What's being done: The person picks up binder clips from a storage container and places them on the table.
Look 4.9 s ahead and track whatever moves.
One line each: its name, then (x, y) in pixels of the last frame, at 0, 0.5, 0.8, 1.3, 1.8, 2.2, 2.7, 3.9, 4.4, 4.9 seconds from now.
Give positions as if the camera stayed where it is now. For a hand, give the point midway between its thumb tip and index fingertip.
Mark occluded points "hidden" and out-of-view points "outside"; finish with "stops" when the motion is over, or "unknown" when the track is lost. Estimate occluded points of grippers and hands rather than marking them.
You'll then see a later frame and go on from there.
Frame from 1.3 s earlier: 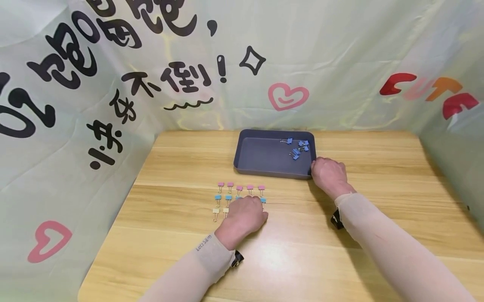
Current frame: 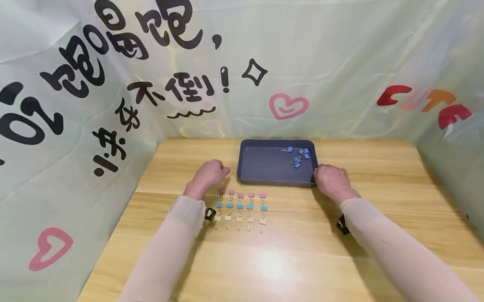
left hand: (229, 173) (245, 167) (244, 170) (243, 171) (243, 165) stops
right hand: (324, 174) (325, 174) (325, 174) (325, 174) (325, 174) (325, 174) (325, 174) (303, 163) (303, 164) (300, 172)

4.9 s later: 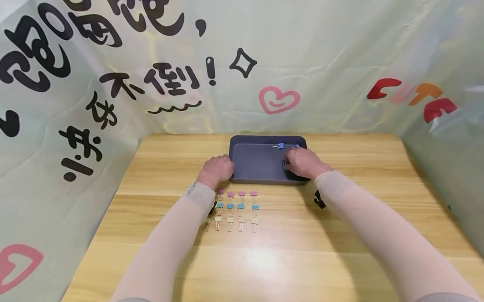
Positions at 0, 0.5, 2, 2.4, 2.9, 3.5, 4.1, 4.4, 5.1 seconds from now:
blue binder clip: hidden hidden (286, 188) (282, 194) (282, 195) (277, 198) stops
right hand: (292, 168) (290, 166) (290, 191) (288, 197) (287, 198) (302, 163) (294, 157) stops

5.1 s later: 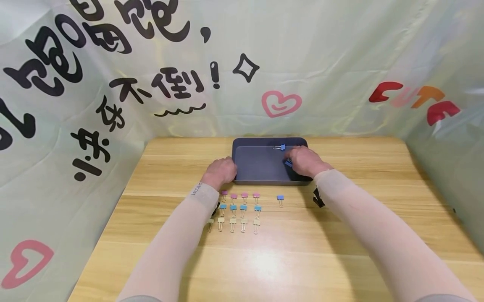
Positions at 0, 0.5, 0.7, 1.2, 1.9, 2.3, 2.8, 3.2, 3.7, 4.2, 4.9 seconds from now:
large blue binder clip: (288, 164) hidden hidden hidden (296, 174) (295, 194) (294, 196) (295, 196) (291, 199) stops
right hand: (294, 160) (291, 168) (293, 166) (292, 168) (300, 176) (300, 194) (300, 200) (300, 201) (312, 168) (306, 157) (302, 156)

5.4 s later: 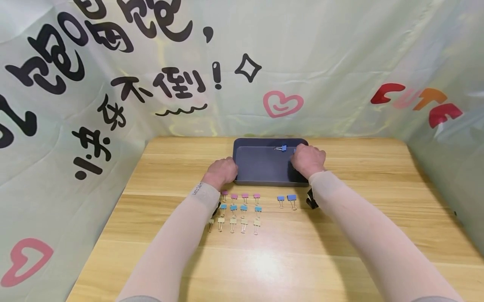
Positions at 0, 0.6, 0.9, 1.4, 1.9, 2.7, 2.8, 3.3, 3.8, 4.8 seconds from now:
blue binder clip: hidden hidden hidden (312, 173) (308, 183) (302, 198) stops
blue binder clip: (284, 148) (284, 148) (284, 148) (284, 148) (284, 148) (284, 148) (284, 148) (284, 148) (284, 148) (286, 160)
right hand: (299, 160) (300, 159) (299, 161) (315, 178) (312, 199) (318, 188) (319, 181) (305, 158) (289, 150) (291, 156)

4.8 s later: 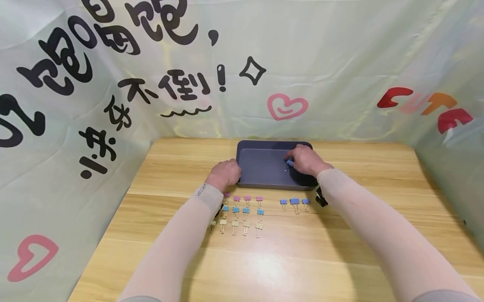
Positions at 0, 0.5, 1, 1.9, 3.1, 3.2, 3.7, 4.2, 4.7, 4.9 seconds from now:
blue binder clip: (290, 164) (287, 162) hidden hidden hidden hidden (317, 203) stops
right hand: (295, 159) (295, 163) (292, 164) (314, 171) (323, 205) (323, 205) (327, 176) (307, 158) (301, 158) (302, 159)

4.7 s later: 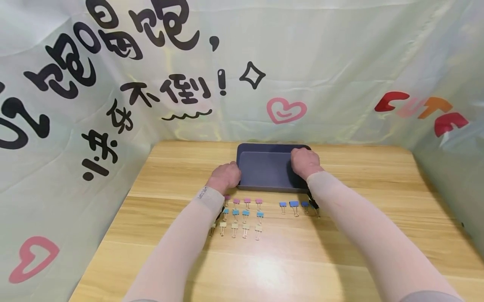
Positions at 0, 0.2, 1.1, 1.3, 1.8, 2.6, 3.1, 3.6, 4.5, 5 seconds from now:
right hand: (300, 160) (301, 162) (300, 164) (298, 166) (312, 167) (339, 204) (336, 208) (337, 207) (308, 164) (304, 160)

